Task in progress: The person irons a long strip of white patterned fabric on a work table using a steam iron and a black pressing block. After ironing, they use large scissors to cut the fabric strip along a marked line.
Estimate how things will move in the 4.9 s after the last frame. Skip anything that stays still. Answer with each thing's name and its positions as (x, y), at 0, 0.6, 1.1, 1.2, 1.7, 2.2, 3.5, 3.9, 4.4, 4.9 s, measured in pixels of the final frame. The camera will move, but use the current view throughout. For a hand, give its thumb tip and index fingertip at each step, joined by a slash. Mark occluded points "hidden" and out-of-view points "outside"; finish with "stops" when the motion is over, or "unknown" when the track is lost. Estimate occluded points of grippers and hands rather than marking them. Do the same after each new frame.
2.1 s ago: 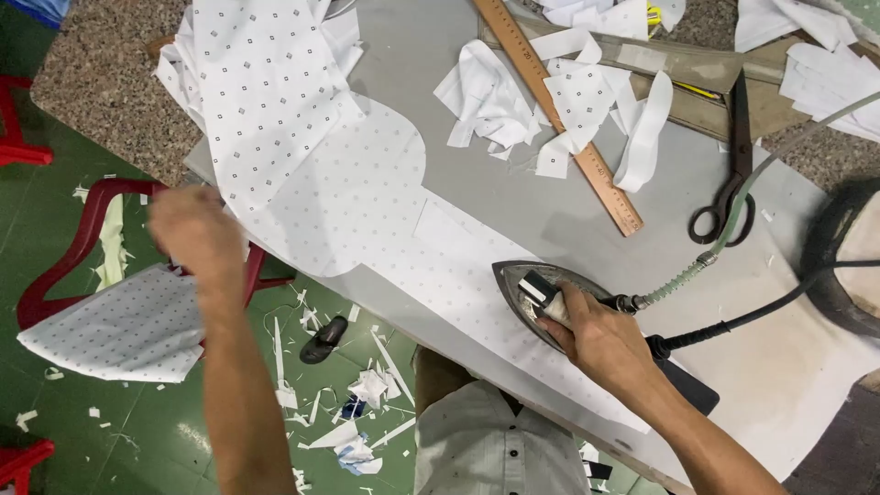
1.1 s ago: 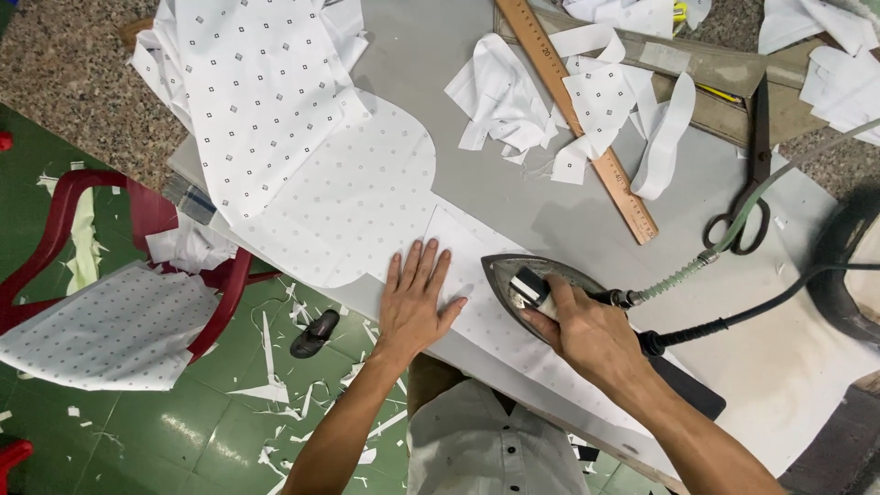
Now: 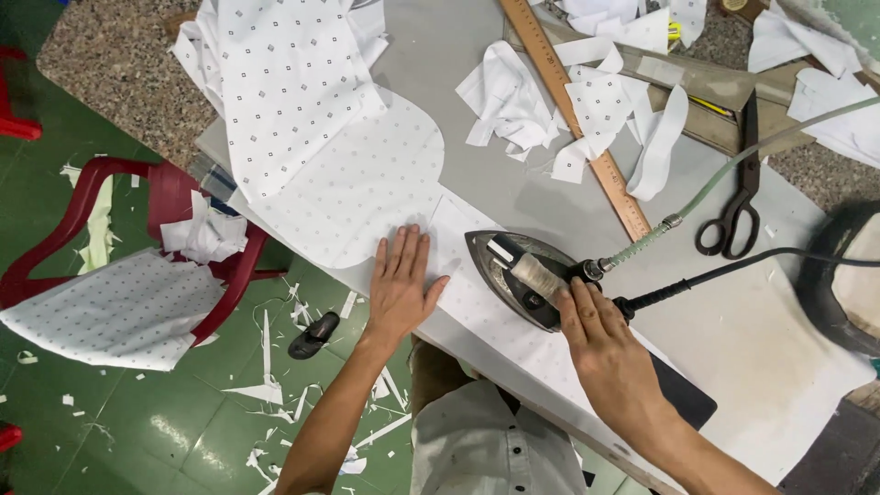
steam iron: (539, 281) (536, 276) (513, 261) (498, 249) (466, 227) (469, 237) (440, 214) (500, 171) (553, 292) (575, 318)
black pressing block: (679, 392) (679, 392) (679, 392) (679, 392) hidden hidden (537, 319) (507, 278) (431, 211) (436, 218)
left hand: (448, 275)/(425, 236) (448, 271)/(430, 228) (446, 268)/(428, 227) (446, 267)/(423, 225) (489, 345)/(489, 313) (659, 412)/(646, 380) (579, 352)/(570, 334) (517, 304)/(542, 275) (435, 219)/(442, 198) (436, 221)/(444, 200)
right hand: (595, 339)/(565, 295) (506, 276)/(536, 259) (482, 264)/(511, 245) (468, 254)/(495, 235) (426, 226)/(456, 209) (428, 232)/(452, 209) (398, 205)/(425, 194) (446, 187)/(473, 158) (505, 292)/(530, 266) (532, 315)/(557, 303)

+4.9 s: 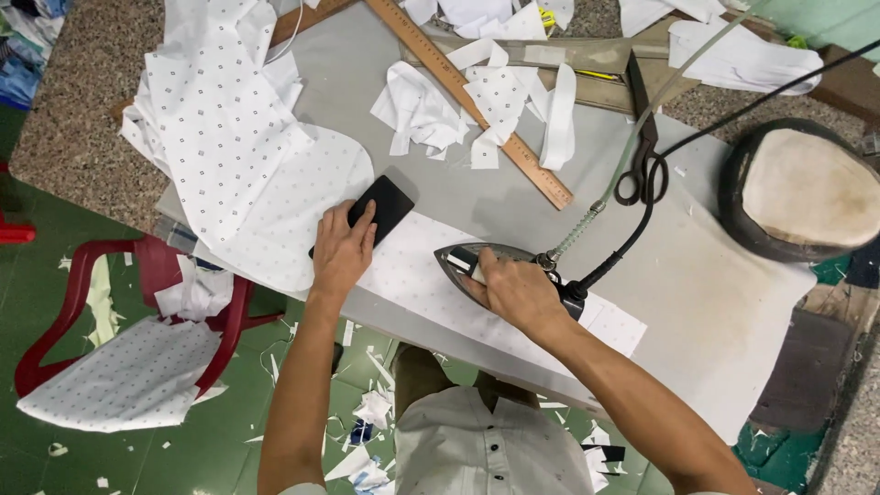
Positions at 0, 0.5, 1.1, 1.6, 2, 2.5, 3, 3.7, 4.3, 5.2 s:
steam iron: (506, 279) (508, 288) (501, 286) (451, 263) (537, 301) (551, 305) (549, 307) (472, 271) (383, 237) (385, 243)
black pressing block: (369, 220) (369, 224) (286, 216) (283, 211) (298, 217) (429, 258) (427, 258) (276, 198) (244, 189) (243, 193)
left hand: (373, 224)/(376, 204) (372, 226)/(373, 204) (317, 218)/(290, 189) (321, 218)/(288, 188) (326, 221)/(297, 191) (422, 274)/(451, 237) (421, 275)/(450, 237) (309, 212)/(288, 176) (300, 207)/(277, 172) (299, 209)/(276, 172)
right hand: (467, 285)/(489, 270) (538, 331)/(525, 292) (470, 287)/(485, 258) (417, 266)/(432, 236) (512, 301)/(521, 279) (527, 304)/(537, 290) (525, 306)/(535, 288) (444, 273)/(454, 244) (365, 215)/(399, 197) (364, 209)/(398, 211)

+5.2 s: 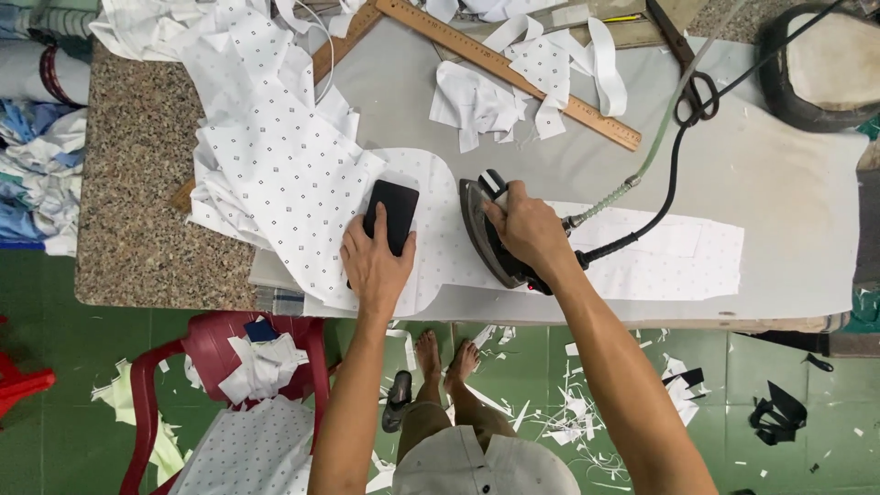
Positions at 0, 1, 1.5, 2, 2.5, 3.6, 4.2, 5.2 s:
steam iron: (512, 234) (501, 221) (524, 232) (488, 210) (574, 225) (832, 188) (834, 189) (629, 226)
black pressing block: (386, 227) (389, 230) (389, 226) (404, 283) (406, 269) (616, 234) (481, 225) (465, 229)
left hand: (411, 232)/(381, 203) (410, 232)/(379, 203) (414, 232)/(382, 204) (428, 271)/(391, 270) (443, 266)/(415, 248) (667, 253)/(684, 207) (539, 230)/(529, 190) (528, 237)/(516, 229)
right hand: (484, 208)/(509, 201) (478, 188)/(506, 198) (493, 217)/(525, 214) (454, 221)/(469, 196) (538, 244)/(551, 218) (842, 234)/(853, 190) (822, 170)/(830, 145) (601, 240)/(601, 221)

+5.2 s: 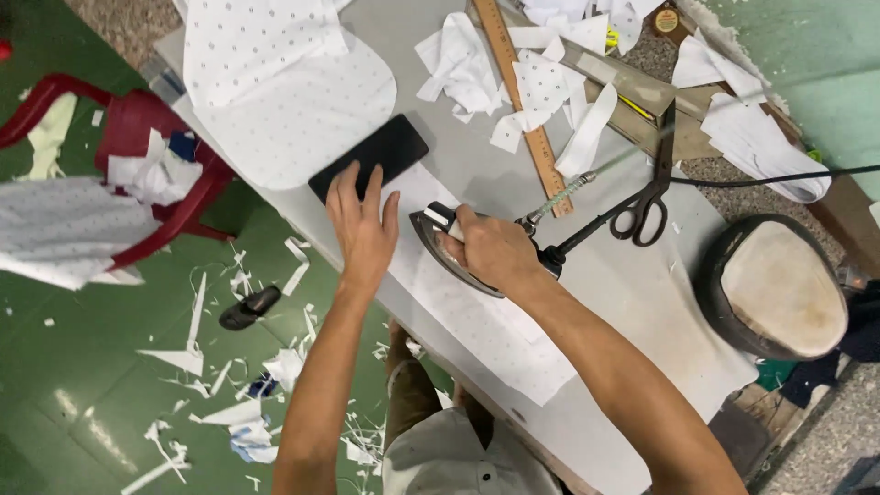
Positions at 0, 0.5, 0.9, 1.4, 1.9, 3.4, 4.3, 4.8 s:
steam iron: (478, 250) (495, 267) (495, 266) (498, 278) (505, 285) (506, 290) (545, 343) (550, 333)
left hand: (393, 189)/(381, 166) (578, 353)/(563, 329) (581, 353)/(560, 323) (579, 354)/(558, 326) (602, 395)/(576, 363) (589, 363)/(564, 331) (619, 435)/(579, 394) (622, 447)/(650, 453)
right hand: (444, 239)/(463, 230) (468, 255)/(466, 221) (464, 254)/(466, 226) (462, 264)/(482, 251) (469, 270)/(491, 259) (471, 275)/(494, 265) (518, 326)/(540, 317) (517, 313)/(546, 311)

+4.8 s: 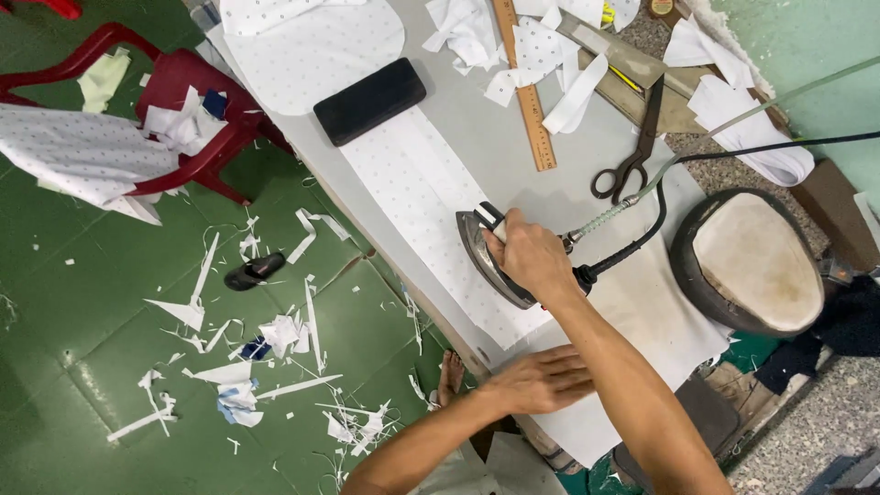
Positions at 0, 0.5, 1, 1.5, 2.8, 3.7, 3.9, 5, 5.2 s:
steam iron: (516, 257) (525, 258) (520, 261) (522, 256) (624, 360) (609, 368) stops
black pressing block: (369, 102) (369, 102) (399, 123) (410, 147) (522, 272) (536, 212) (536, 211) (438, 86) (443, 80)
large black scissors: (639, 146) (639, 146) (639, 146) (639, 146) (639, 146) (639, 146) (639, 146) (640, 151) (627, 170)
left hand: (577, 382)/(602, 383) (399, 164)/(394, 134) (394, 138)/(419, 108) (392, 156)/(447, 141) (510, 286)/(559, 274) (521, 225)/(563, 209) (521, 225)/(561, 209) (429, 95)/(469, 71) (432, 90)/(472, 70)
right hand: (486, 233)/(514, 237) (492, 236)/(514, 230) (490, 235)/(512, 229) (493, 231)/(513, 229) (609, 389)/(646, 366) (635, 341)/(657, 353) (636, 340)/(658, 356) (624, 158)/(650, 162) (620, 188)/(625, 188)

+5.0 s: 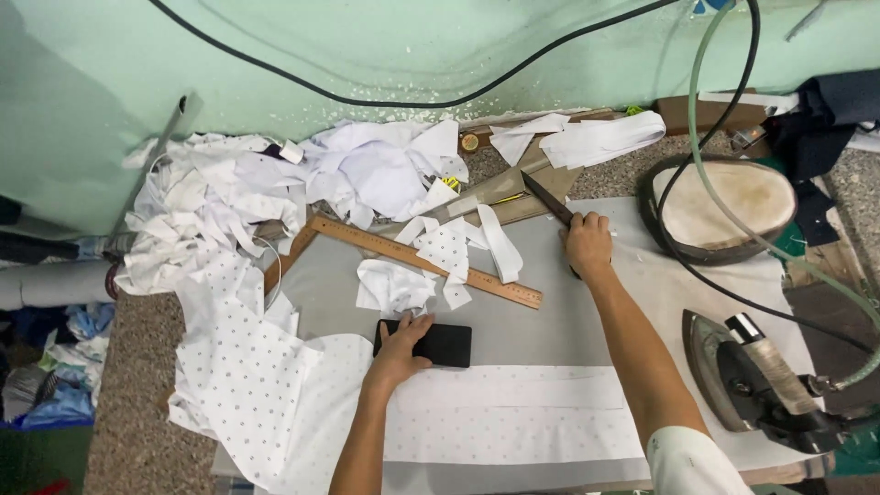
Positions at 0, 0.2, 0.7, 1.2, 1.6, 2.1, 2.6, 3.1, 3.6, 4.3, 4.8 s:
large black scissors: (565, 217) (573, 233) (574, 265) stops
brown cardboard pattern piece: (523, 195) (523, 195) (523, 195) (537, 161) (541, 175) stops
small white fabric piece: hidden hidden hidden (558, 189) (552, 195) (481, 242) (481, 279) (560, 385) (658, 420) (614, 442) (563, 440)
small white fabric piece: hidden hidden hidden hidden hidden hidden hidden hidden (527, 421) (532, 391) (536, 369)
left hand: (432, 363)/(432, 316) (430, 358)/(434, 314) (439, 311)/(430, 296) (434, 304)/(429, 294) (434, 305)/(428, 293) (431, 304)/(425, 295) (432, 305)/(427, 295) (562, 384)/(566, 378) (529, 416)/(534, 424) (563, 425)/(543, 398) (560, 435)/(562, 424)
right hand: (564, 232)/(580, 216) (587, 251)/(588, 246) (536, 245)/(537, 233) (519, 199)/(517, 186) (538, 197)/(565, 200) (490, 249)/(485, 250) (498, 277)/(494, 282) (593, 377)/(575, 379) (642, 414)/(634, 409) (654, 409)/(589, 396) (594, 460)/(576, 413)

